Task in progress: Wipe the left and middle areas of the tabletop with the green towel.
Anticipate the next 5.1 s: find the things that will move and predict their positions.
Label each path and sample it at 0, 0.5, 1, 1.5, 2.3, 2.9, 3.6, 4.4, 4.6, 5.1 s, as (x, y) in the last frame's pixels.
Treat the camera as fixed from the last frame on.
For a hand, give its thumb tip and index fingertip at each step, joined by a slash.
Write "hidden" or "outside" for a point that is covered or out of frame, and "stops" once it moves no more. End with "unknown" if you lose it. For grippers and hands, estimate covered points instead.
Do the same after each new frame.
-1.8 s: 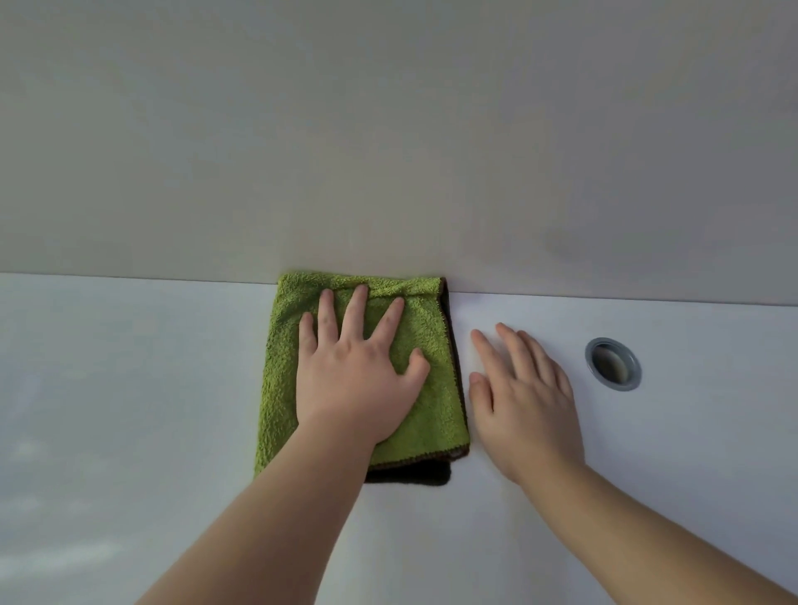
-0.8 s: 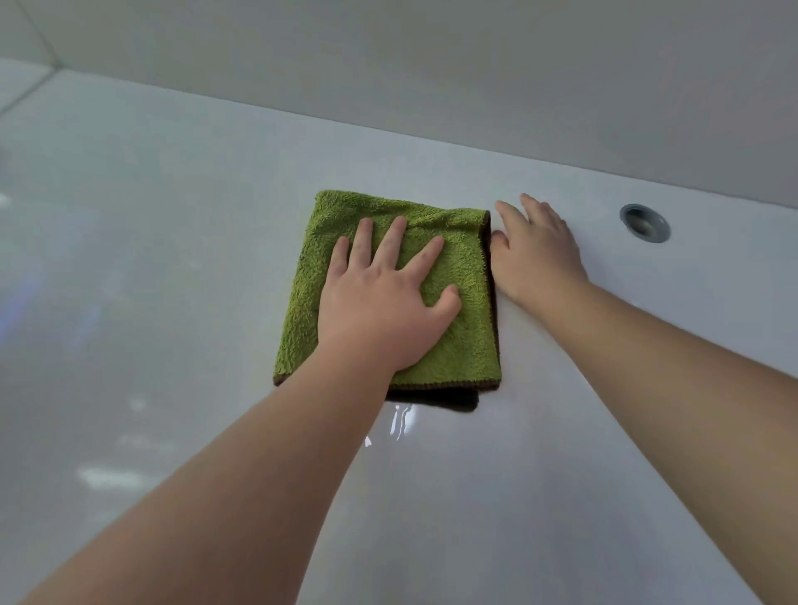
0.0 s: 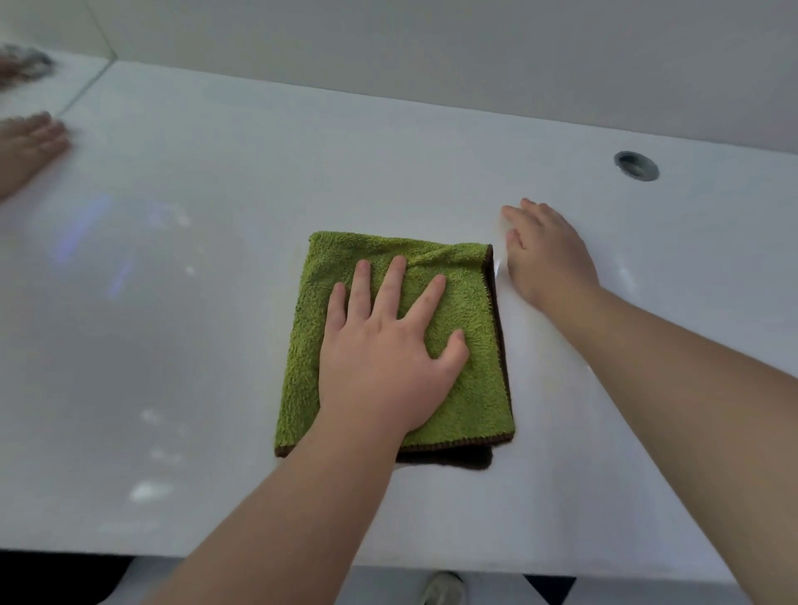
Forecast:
folded green towel: (397, 344) (382, 431) (400, 310) (407, 228) (354, 155) (298, 133) (345, 210) (183, 145) (200, 149) (271, 215)
left hand: (461, 325)/(441, 265) (452, 413)/(428, 334) (461, 276)/(438, 217) (460, 198)/(439, 154) (391, 121)/(384, 95) (343, 112)/(334, 83) (391, 188)/(386, 146) (232, 123)/(230, 97) (253, 134)/(247, 101) (326, 201)/(322, 160)
right hand: (517, 229)/(510, 207) (515, 229)/(509, 207) (514, 233)/(511, 209) (507, 235)/(502, 210) (479, 174)/(476, 158) (472, 167)/(477, 155) (461, 169)/(466, 151) (410, 173)/(415, 154) stops

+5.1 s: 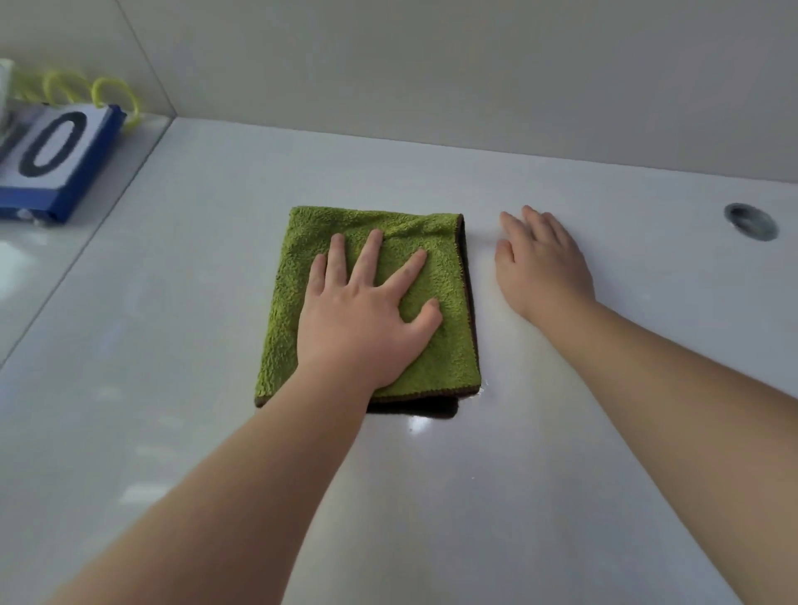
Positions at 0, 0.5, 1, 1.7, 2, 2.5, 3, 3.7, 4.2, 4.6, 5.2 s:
folded green towel: (372, 308) (382, 451) (386, 536) (397, 350) (389, 268) (389, 218) (393, 204) (262, 184) (233, 180) (212, 208) (166, 299)
left hand: (438, 297)/(424, 243) (466, 444)/(441, 357) (486, 538)/(459, 427) (461, 314)/(445, 260) (442, 237)/(430, 197) (440, 193)/(432, 157) (434, 176)/(428, 147) (298, 156)/(303, 128) (269, 154)/(273, 127) (251, 190)/(257, 153) (206, 286)/(216, 234)
right hand: (507, 242)/(507, 216) (514, 238)/(509, 220) (514, 261)/(516, 230) (511, 266)/(515, 235) (511, 268)/(513, 241) (510, 268)/(512, 245) (508, 259)/(509, 241) (443, 219)/(449, 196) (356, 194)/(376, 172) (348, 195)/(363, 179) (309, 248)/(325, 226)

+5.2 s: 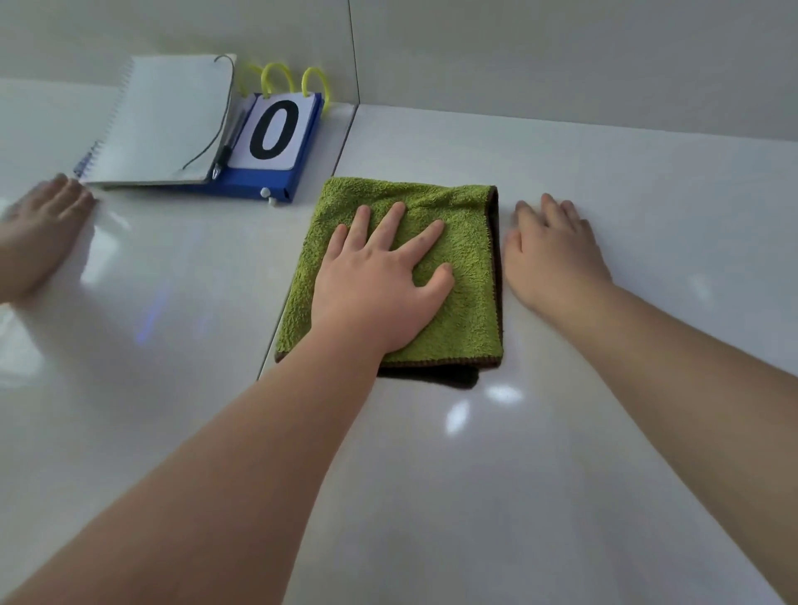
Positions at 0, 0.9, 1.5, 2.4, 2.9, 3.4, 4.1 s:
folded green towel: (399, 276) (363, 487) (399, 237) (402, 158) (367, 334) (337, 550) (446, 546)
left hand: (450, 263)/(441, 214) (427, 455)/(421, 372) (449, 211)/(441, 174) (446, 152)/(438, 126) (425, 333)/(419, 270) (412, 547)/(401, 443) (554, 536)/(520, 427)
right hand: (520, 230)/(523, 209) (519, 314)/(518, 280) (519, 317)/(519, 283) (515, 309)/(515, 280) (514, 302)/(512, 274) (517, 297)/(514, 272) (661, 385)/(640, 334)

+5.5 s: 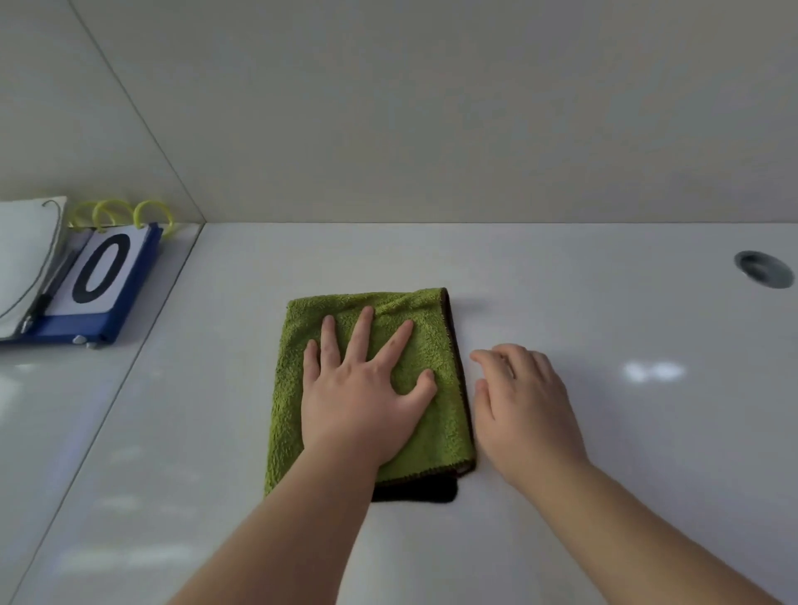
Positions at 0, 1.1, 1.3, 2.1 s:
folded green towel: (369, 392) (373, 301) (374, 300) (283, 282)
left hand: (432, 367)/(406, 311) (408, 265)/(399, 237) (307, 275)/(293, 259) (209, 257)/(204, 244)
right hand: (489, 389)/(481, 367) (466, 323)/(460, 305) (470, 322)/(461, 292) (313, 277)/(327, 242)

